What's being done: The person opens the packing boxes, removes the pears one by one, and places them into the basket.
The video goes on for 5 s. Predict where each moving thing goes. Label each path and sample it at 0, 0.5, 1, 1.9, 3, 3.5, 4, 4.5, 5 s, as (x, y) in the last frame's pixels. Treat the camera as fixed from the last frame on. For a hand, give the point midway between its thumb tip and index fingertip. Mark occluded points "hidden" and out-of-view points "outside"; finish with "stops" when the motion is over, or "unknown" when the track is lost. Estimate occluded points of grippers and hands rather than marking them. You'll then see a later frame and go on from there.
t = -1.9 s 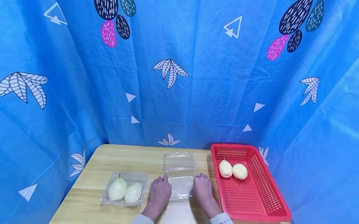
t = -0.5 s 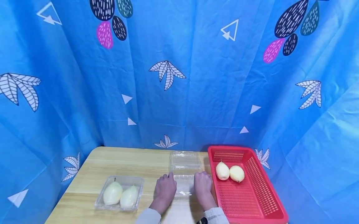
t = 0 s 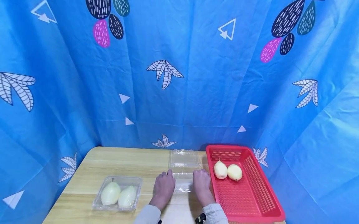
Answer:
left hand: (168, 179) (169, 177) (169, 176) (166, 177) (150, 180) (142, 184) (133, 186) (119, 189) (102, 191)
right hand: (197, 176) (197, 174) (197, 175) (197, 178) (178, 182) (167, 186) (153, 191) (144, 196) (138, 197)

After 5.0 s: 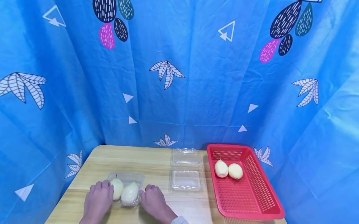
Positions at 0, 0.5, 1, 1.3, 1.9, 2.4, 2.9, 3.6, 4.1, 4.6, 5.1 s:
clear clamshell box with two pears: (122, 190) (122, 190) (122, 190) (122, 190) (123, 190) (129, 189) (134, 188) (142, 188) stops
left hand: (106, 186) (98, 192) (96, 191) (96, 191) (97, 193) (103, 195) (108, 195) (118, 194) (121, 194) stops
right hand: (141, 193) (138, 194) (139, 195) (139, 197) (142, 201) (149, 201) (154, 200) (162, 199) stops

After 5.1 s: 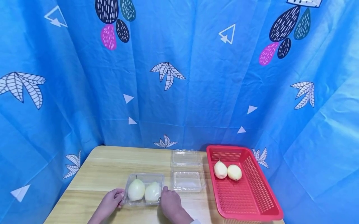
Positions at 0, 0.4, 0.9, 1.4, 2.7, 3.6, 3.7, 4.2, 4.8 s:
clear clamshell box with two pears: (144, 190) (143, 191) (140, 191) (139, 192) (136, 192) (138, 189) (138, 189) stops
left hand: (122, 194) (120, 199) (120, 206) (119, 209) (125, 212) (130, 208) (131, 209) (133, 209) (133, 211)
right hand: (164, 198) (160, 194) (157, 192) (156, 191) (148, 193) (142, 200) (142, 201) stops

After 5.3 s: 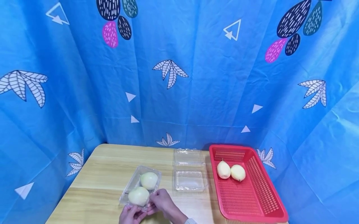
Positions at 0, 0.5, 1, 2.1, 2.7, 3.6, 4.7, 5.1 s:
left hand: (134, 208) (134, 206) (133, 208) (135, 209) (130, 208) (129, 204) (131, 200) (130, 199)
right hand: (146, 202) (146, 203) (152, 196) (149, 193) (151, 190) (154, 191) (143, 205) (144, 205)

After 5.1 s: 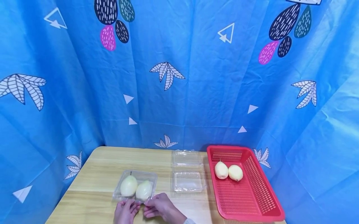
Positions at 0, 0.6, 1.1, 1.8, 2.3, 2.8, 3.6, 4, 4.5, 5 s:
right hand: (142, 206) (151, 196) (153, 189) (151, 194) (151, 197) (152, 199) (151, 198) (149, 199) (151, 196) (153, 193)

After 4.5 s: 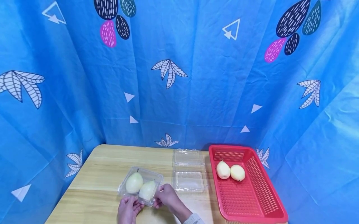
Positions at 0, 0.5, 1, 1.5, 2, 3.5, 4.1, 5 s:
right hand: (152, 196) (154, 193) (157, 189) (154, 188) (157, 181) (157, 165) (156, 172) (158, 177)

